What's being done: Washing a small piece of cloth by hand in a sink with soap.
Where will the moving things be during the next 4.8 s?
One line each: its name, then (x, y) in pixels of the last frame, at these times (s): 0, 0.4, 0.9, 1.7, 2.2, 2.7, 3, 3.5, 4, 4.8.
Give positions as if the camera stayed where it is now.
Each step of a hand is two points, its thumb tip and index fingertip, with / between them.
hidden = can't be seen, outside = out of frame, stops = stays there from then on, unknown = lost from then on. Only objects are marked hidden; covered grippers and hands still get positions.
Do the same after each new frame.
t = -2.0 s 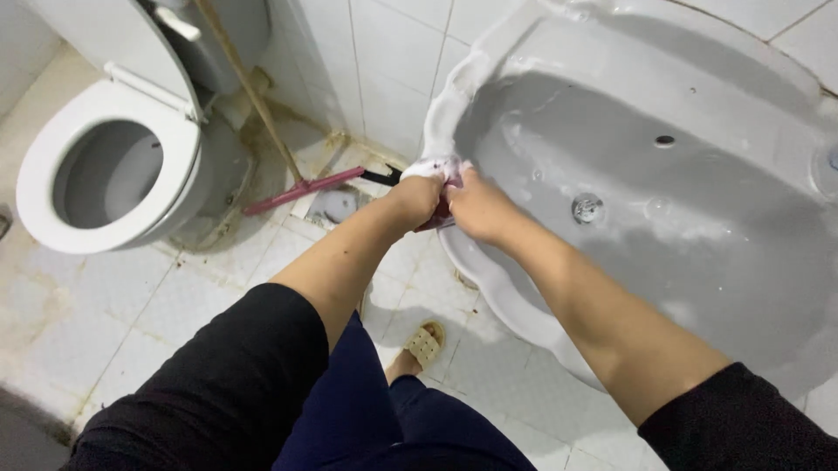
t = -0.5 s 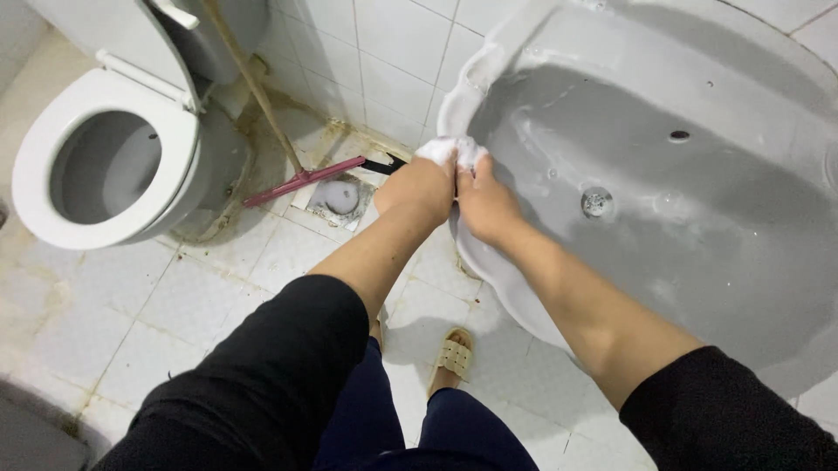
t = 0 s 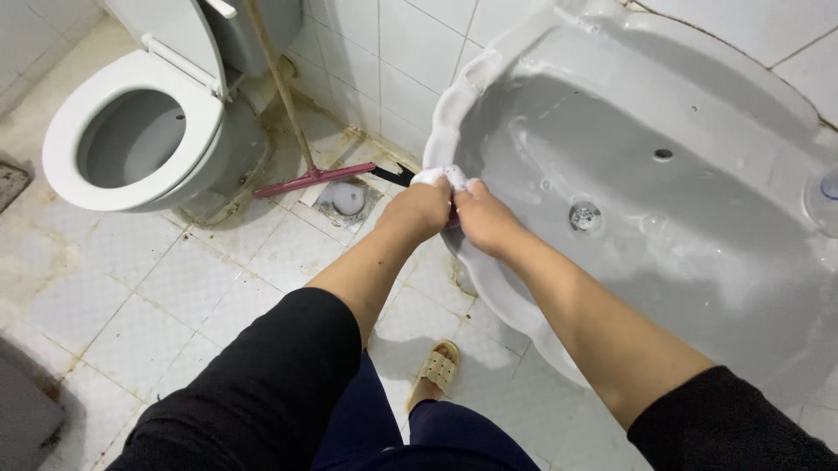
soapy maroon cloth: (448, 187) (448, 182) (455, 168) (453, 178) (438, 221) (440, 235) (440, 222) (431, 213) (424, 186) (425, 219)
left hand: (445, 190)/(439, 195) (442, 179)/(433, 200) (456, 164)/(428, 177) (449, 174)/(430, 199) (438, 236)/(430, 208) (447, 244)/(436, 237) (440, 222)/(411, 233) (430, 210)/(404, 223) (407, 189)/(391, 190) (428, 231)/(416, 211)
right hand: (458, 187)/(458, 195) (456, 188)/(471, 187) (461, 176)/(480, 174) (460, 180)/(480, 178) (446, 223)/(460, 219) (452, 248)/(459, 251) (450, 230)/(470, 220) (440, 223)/(456, 216) (433, 199)/(451, 183) (434, 226)/(446, 225)

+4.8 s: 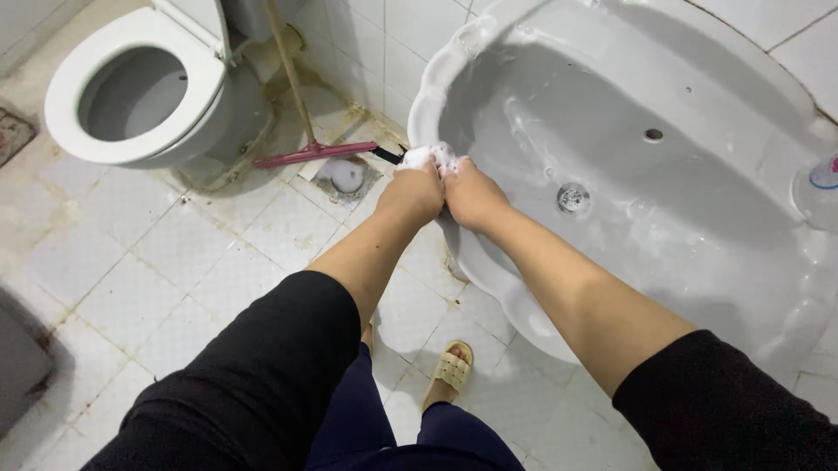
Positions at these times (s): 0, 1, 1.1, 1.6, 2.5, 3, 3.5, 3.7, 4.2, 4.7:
soapy maroon cloth: (436, 165) (454, 171) (458, 163) (452, 162) (446, 231) (446, 221) (462, 217) (461, 202) (447, 220) (469, 285)
left hand: (437, 176)/(427, 160) (449, 185)/(430, 188) (451, 173)/(430, 180) (452, 158)/(421, 173) (442, 235)/(437, 241) (456, 244)/(437, 248) (460, 220)/(438, 235) (459, 209)/(436, 223) (461, 242)/(444, 239) (483, 296)/(472, 290)
right hand: (444, 169)/(455, 173) (468, 184)/(483, 173) (469, 175)/(483, 167) (469, 171)/(481, 167) (454, 231)/(466, 233) (460, 232)/(472, 218) (466, 232)/(482, 207) (466, 217)/(481, 196) (465, 228)/(476, 219) (495, 293)/(503, 284)

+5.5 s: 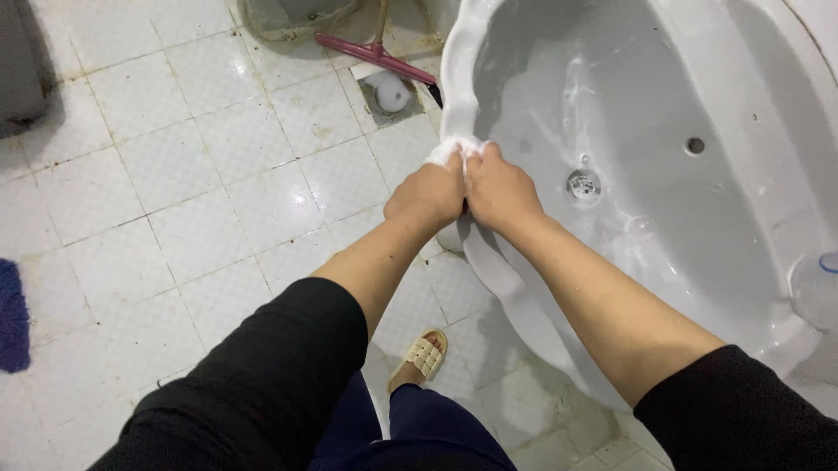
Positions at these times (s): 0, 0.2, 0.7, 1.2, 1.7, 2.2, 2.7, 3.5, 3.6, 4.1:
soapy maroon cloth: (461, 154) (462, 136) (463, 141) (457, 203) (457, 273) (448, 221) (452, 205) (436, 215) (431, 223) (436, 271)
left hand: (456, 150)/(446, 181) (460, 134)/(445, 164) (459, 138)/(442, 161) (456, 207)/(448, 202) (444, 250)/(452, 280) (448, 226)/(440, 235) (448, 204)/(420, 218) (431, 216)/(426, 244) (427, 225)/(435, 260) (441, 291)/(429, 258)
right hand: (469, 159)/(484, 159) (474, 143)/(493, 138) (476, 146)/(493, 147) (471, 208)/(486, 210) (464, 261)/(483, 268) (467, 229)/(481, 225) (463, 209)/(479, 201) (453, 226)/(471, 229) (450, 239)/(465, 239) (449, 285)/(461, 259)

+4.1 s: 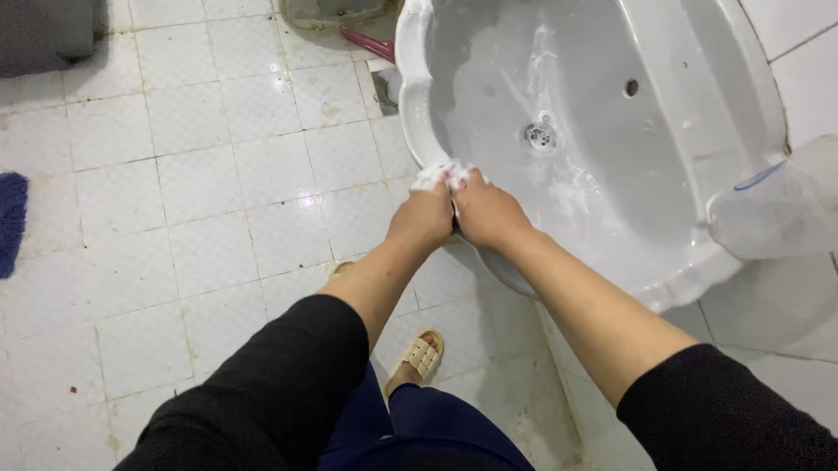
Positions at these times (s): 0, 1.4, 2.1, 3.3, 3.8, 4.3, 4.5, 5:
soapy maroon cloth: (446, 181) (447, 181) (438, 198) (454, 250) (447, 223) (442, 195) (428, 196) (413, 232)
left hand: (448, 198)/(441, 175) (440, 183)/(424, 206) (431, 197)/(425, 222) (450, 252)/(440, 280) (441, 227)/(437, 255) (436, 201)/(420, 215) (420, 194)/(408, 213) (402, 232)/(405, 259)
right hand: (458, 186)/(470, 175) (456, 185)/(467, 175) (458, 201)/(468, 201) (465, 257)/(480, 252) (458, 223)/(467, 223) (454, 190)/(462, 191) (439, 191)/(448, 192) (428, 224)/(443, 234)

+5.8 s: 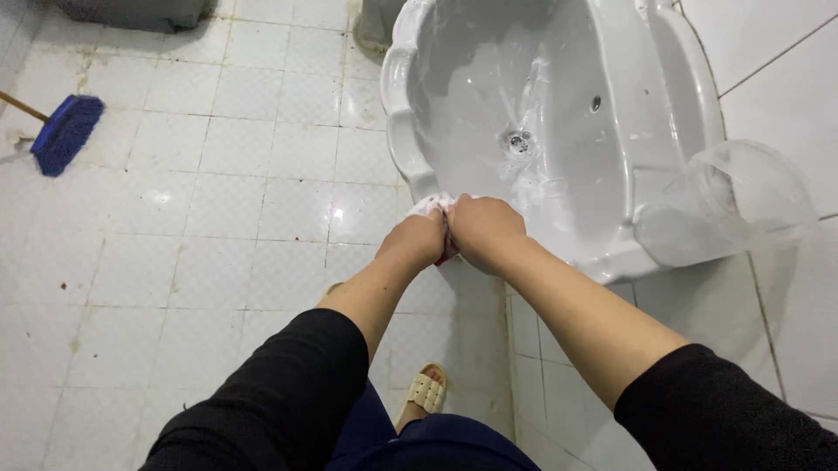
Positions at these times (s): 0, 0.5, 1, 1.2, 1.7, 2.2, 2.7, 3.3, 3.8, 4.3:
soapy maroon cloth: (443, 216) (441, 181) (441, 138) (442, 126) (443, 132) (449, 188) (460, 215) (453, 197) (454, 202) (477, 251)
left hand: (435, 206)/(432, 245) (437, 177)/(431, 203) (441, 132)/(419, 154) (441, 122)/(423, 139) (437, 129)/(429, 156) (443, 182)/(447, 196) (455, 211)/(463, 234) (450, 191)/(448, 227) (452, 201)/(447, 232) (468, 247)/(436, 234)
right hand: (457, 225)/(469, 220) (455, 195)/(459, 193) (450, 142)/(463, 146) (449, 132)/(463, 136) (449, 145)/(455, 141) (455, 187)/(464, 187) (476, 215)/(491, 212) (463, 197)/(479, 197) (463, 197)/(479, 202) (484, 236)/(497, 232)

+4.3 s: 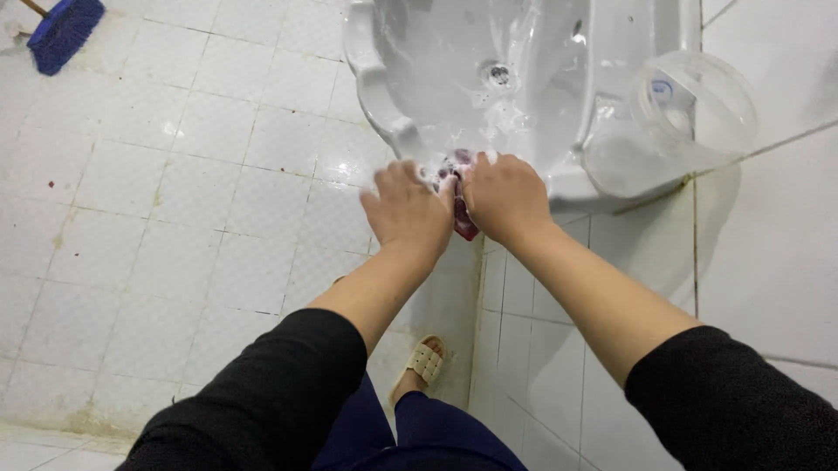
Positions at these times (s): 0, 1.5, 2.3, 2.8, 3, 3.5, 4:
soapy maroon cloth: (457, 190) (487, 180) (498, 180) (499, 193) (503, 186) (510, 258) (517, 288)
left hand: (447, 182)/(416, 167) (475, 182)/(474, 153) (479, 192)/(484, 165) (479, 225)/(481, 192) (479, 218)/(486, 178) (503, 278)/(502, 229) (516, 285)/(493, 229)
right hand: (466, 174)/(482, 175) (482, 200)/(501, 169) (483, 214)/(513, 160) (485, 222)/(496, 189) (486, 211)/(505, 178) (522, 282)/(525, 239) (544, 308)/(570, 273)

